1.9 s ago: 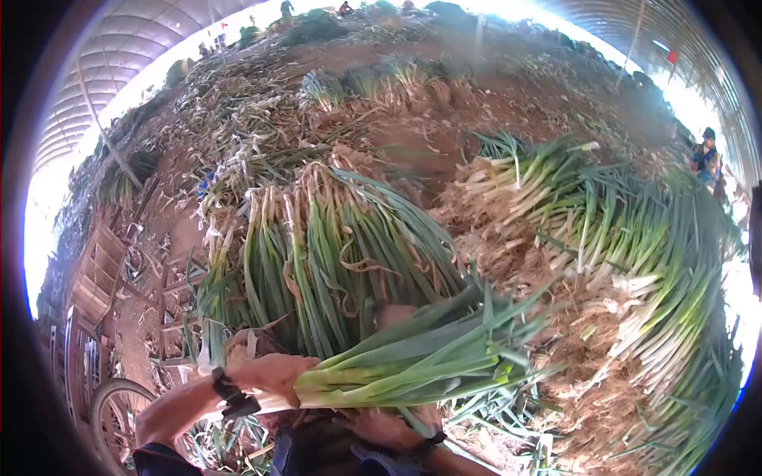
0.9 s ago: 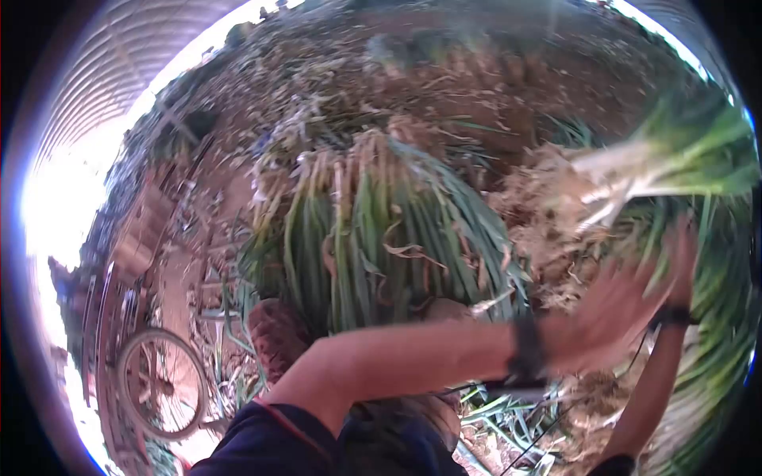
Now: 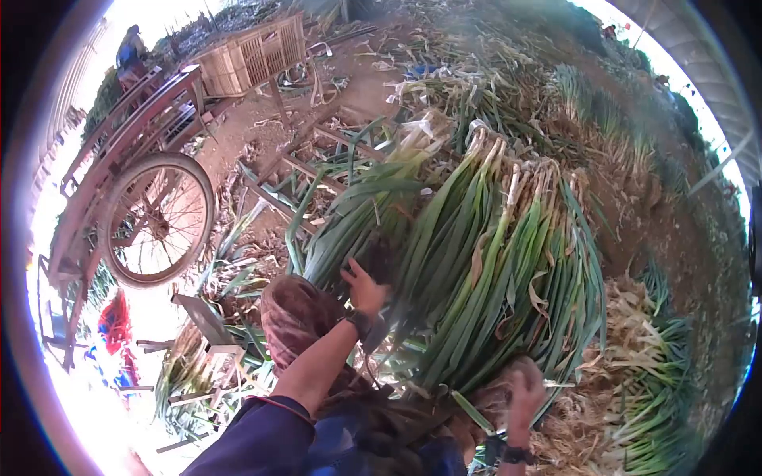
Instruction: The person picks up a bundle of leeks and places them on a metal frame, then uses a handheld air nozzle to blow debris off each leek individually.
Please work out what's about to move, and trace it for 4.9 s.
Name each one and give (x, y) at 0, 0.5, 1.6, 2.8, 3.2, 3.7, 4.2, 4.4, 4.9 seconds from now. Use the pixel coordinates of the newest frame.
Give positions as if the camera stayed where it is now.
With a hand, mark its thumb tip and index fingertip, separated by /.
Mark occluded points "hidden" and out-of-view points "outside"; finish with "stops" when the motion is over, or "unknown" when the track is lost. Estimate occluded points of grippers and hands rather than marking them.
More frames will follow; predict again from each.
air nozzle with hose: (380, 259) (378, 255) (346, 190) (433, 247) (492, 308) (482, 302) (425, 214) (402, 204) (399, 201)
small bundle of leeks: (363, 208) (363, 208) (387, 199) (509, 262) (514, 243) (514, 243) (514, 243) (514, 243) hidden
left hand: (388, 285)/(349, 261) (349, 268)/(344, 271) (349, 216)/(353, 217) (432, 310)/(430, 299) (455, 371)/(462, 345) (463, 355)/(458, 297) (423, 247)/(405, 207) (401, 235)/(382, 197) (396, 233)/(377, 198)
right hand: (518, 373)/(527, 360) (377, 246)/(387, 246) (377, 221)/(402, 212) (560, 332)/(566, 306) (510, 291)/(512, 281) (479, 301)/(487, 291) (459, 227)/(467, 222) (430, 206)/(459, 193) (490, 212)/(492, 204)

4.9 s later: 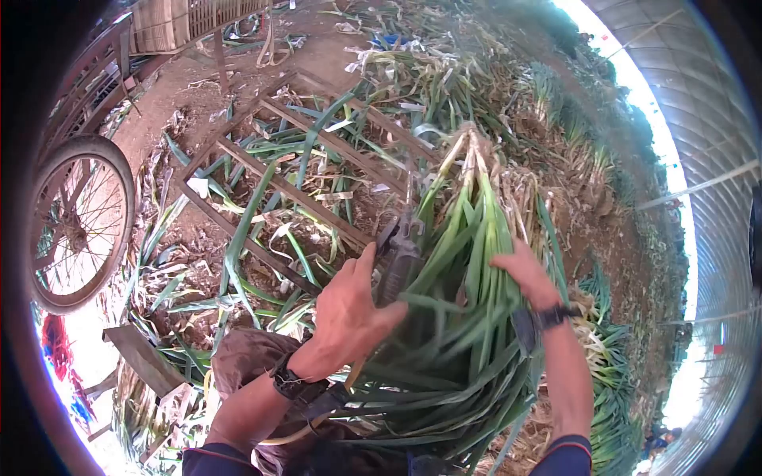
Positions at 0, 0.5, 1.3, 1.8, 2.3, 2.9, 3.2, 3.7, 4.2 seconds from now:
air nozzle with hose: (400, 253) (405, 254) (444, 268) (394, 315) (453, 360) (506, 318) (529, 293) (475, 258) (402, 202)
single leek: (423, 214) (441, 248) (475, 245) (434, 283) (490, 343) (523, 318) (511, 309) (484, 289) (412, 319)
left hand: (400, 304)/(367, 244) (406, 299)/(381, 253) (447, 301)/(431, 254) (389, 365)/(382, 297) (441, 399)/(444, 346) (491, 368)/(491, 295) (518, 331)/(520, 271) (470, 320)/(474, 272) (408, 254)/(421, 204)
right hand: (494, 258)/(490, 241) (499, 371)/(522, 335) (525, 307)/(515, 285) (523, 326)/(514, 307) (482, 412)/(474, 390) (528, 289)/(530, 274) (518, 294)/(517, 278) (536, 220)/(537, 215) (498, 266)/(510, 249)

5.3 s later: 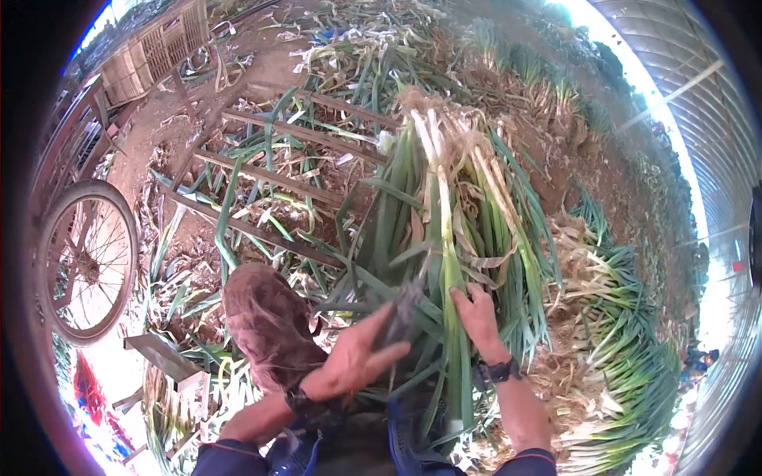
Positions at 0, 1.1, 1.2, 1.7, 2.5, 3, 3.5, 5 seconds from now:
air nozzle with hose: (405, 309) (440, 253) (438, 259) (409, 234) (384, 205) (408, 249) (423, 278) (427, 294)
single leek: (450, 262) (447, 273) (446, 271) (454, 249) (318, 208) stops
single leek: hidden hidden hidden hidden (448, 180) (442, 199) (453, 213) (493, 237)
left hand: (405, 350)/(385, 301) (446, 277)/(423, 245) (441, 285)/(422, 252) (405, 251)/(396, 222) (390, 233)/(370, 204) (414, 274)/(393, 247) (430, 297)/(417, 275) (433, 319)/(419, 291)
right hand: (451, 289)/(457, 287) (450, 325)/(447, 311) (452, 324)/(448, 310) (453, 306)/(449, 282) (457, 222)/(468, 212) (441, 240)/(457, 220) (449, 266)/(469, 233) (486, 265)/(493, 240)

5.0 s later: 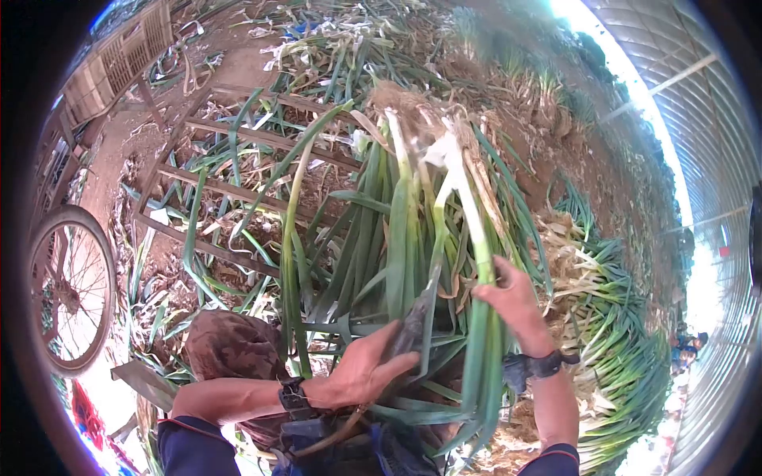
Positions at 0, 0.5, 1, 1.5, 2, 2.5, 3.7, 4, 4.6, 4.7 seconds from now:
air nozzle with hose: (410, 327) (241, 169) (302, 206) (368, 269) (382, 253) (393, 242) (331, 221) (387, 284) (396, 323) (399, 322)
single leek: (481, 256) (344, 150) (287, 214) (287, 214) (287, 214) (287, 214) hidden hidden hidden hidden
single leek: (405, 190) (400, 184) (395, 179) (396, 208) (410, 245) (423, 297) (288, 213) stops
single leek: hidden hidden hidden hidden hidden (433, 215) (433, 215) (431, 242) (423, 250) (425, 252)
left hand: (417, 358)/(400, 322) (258, 190)/(259, 182) (308, 228)/(301, 210) (377, 299)/(354, 270) (390, 270)/(378, 258) (402, 257)/(387, 255) (343, 250)/(323, 214) (392, 313)/(369, 275) (402, 349)/(388, 321) (404, 346)/(389, 321)
right hand: (474, 291)/(480, 259) (292, 177)/(327, 97) (391, 199)/(414, 180) (386, 238)/(406, 219) (406, 295)/(413, 270) (420, 326)/(417, 307) (391, 244)/(401, 225) (441, 287)/(459, 255) (431, 296)/(446, 275) (434, 299)/(449, 278)

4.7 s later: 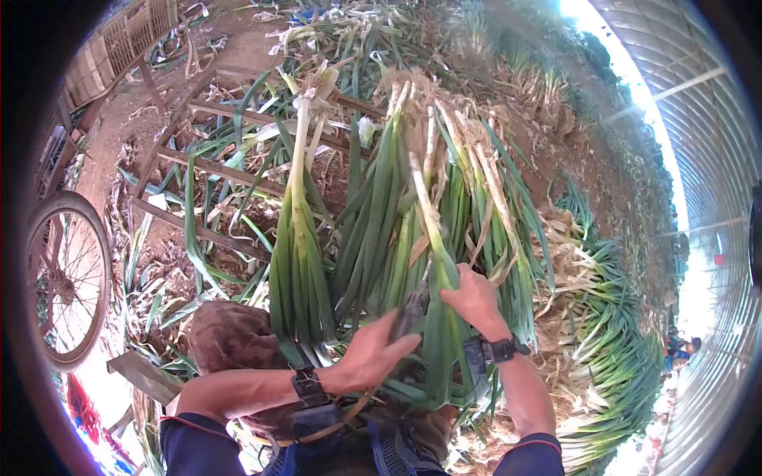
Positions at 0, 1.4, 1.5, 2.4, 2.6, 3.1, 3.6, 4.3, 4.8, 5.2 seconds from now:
air nozzle with hose: (411, 314) (420, 263) (392, 211) (406, 246) (414, 294) (406, 334) (408, 309) (427, 267) (427, 296) (424, 270)
single leek: (436, 244) (483, 272) (463, 246) (328, 207) stops
single leek: hidden hidden hidden (502, 250) (466, 254) (445, 255) (433, 270) (446, 296) (455, 293) (455, 316)
left hand: (416, 339)/(400, 313) (415, 288)/(404, 266) (398, 240)/(381, 217) (410, 283)/(387, 235) (418, 328)/(395, 280) (407, 367)/(386, 324) (416, 334)/(396, 297) (435, 283)/(420, 274) (434, 318)/(414, 291) (431, 287)/(416, 270)
right hand: (442, 292)/(457, 271) (484, 307)/(486, 287) (467, 282)/(475, 261) (511, 274)/(517, 267) (472, 271)/(462, 276) (438, 270)/(430, 264) (434, 330)/(453, 290) (456, 336)/(459, 306) (464, 320)/(456, 302) (460, 344)/(455, 322)

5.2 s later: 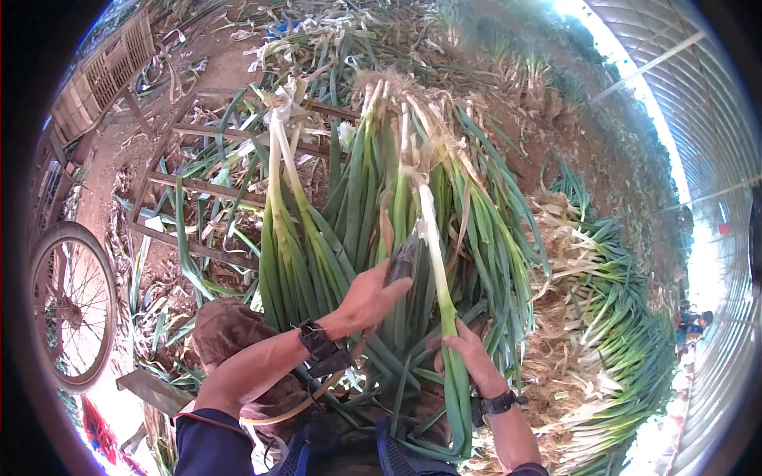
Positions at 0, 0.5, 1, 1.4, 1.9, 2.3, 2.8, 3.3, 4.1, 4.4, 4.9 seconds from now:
air nozzle with hose: (401, 264) (396, 303) (290, 202) (368, 239) (388, 297) (396, 323) (398, 285) (398, 255) (264, 182) (333, 210) (384, 281)
single leek: (446, 309) (447, 302) (319, 227) (319, 227) (319, 227) (319, 227) (319, 227) (319, 227) hidden hidden hidden
single leek: hidden hidden hidden (492, 214) (464, 255) (421, 244) (427, 274) (423, 284) (297, 202) stops
single leek: hidden hidden hidden hidden hidden hidden hidden hidden hidden (473, 183) (437, 212)
left hand: (408, 281)/(396, 266) (387, 325)/(381, 290) (308, 215)/(291, 191) (376, 269)/(348, 230) (393, 325)/(375, 284) (394, 354)/(380, 316) (404, 306)/(392, 294) (404, 272)/(385, 266) (282, 200)/(272, 184) (341, 238)/(310, 207) (389, 310)/(366, 273)
right hand: (446, 336)/(442, 314) (443, 353)/(436, 308) (397, 223)/(397, 218) (513, 259)/(513, 239) (450, 286)/(466, 269) (420, 288)/(432, 266) (427, 309)/(422, 286) (423, 322)/(424, 296) (308, 211)/(318, 191) (482, 206)/(491, 184) (434, 239)/(447, 226)

